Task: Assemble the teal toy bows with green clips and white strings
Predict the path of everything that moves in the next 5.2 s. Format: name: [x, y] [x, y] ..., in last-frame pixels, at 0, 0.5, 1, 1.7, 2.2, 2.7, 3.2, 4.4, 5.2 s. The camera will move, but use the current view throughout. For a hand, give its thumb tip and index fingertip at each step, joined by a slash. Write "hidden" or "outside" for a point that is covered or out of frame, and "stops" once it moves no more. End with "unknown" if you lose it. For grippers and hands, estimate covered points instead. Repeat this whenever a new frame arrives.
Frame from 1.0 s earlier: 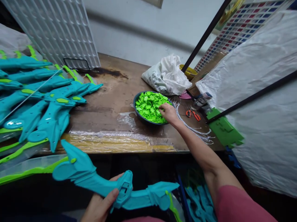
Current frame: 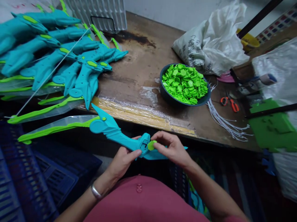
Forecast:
teal toy bow with green limbs: [137, 146] [139, 153] [141, 152] [140, 154] [138, 152] [139, 148] [142, 149] [128, 163] [128, 175]
small green clip: [152, 146] [148, 155] [149, 156] [149, 158] [148, 155] [146, 149] [149, 150] [136, 169] [134, 190]
white string: hidden hidden hidden hidden hidden hidden hidden [215, 115] [132, 153]
left hand: [142, 150]/[142, 136] [146, 159]/[147, 143] [148, 161]/[149, 144] [149, 160]/[148, 145] [148, 157]/[147, 145] [147, 152]/[145, 144] [143, 141]/[147, 142] [129, 152]/[135, 147] [134, 183]/[143, 175]
right hand: [154, 143]/[153, 140] [153, 153]/[148, 151] [154, 151]/[150, 151] [151, 156]/[149, 144] [147, 157]/[147, 143] [144, 151]/[147, 142] [208, 113]/[209, 113] [205, 116]/[208, 116] [128, 142]/[125, 144]

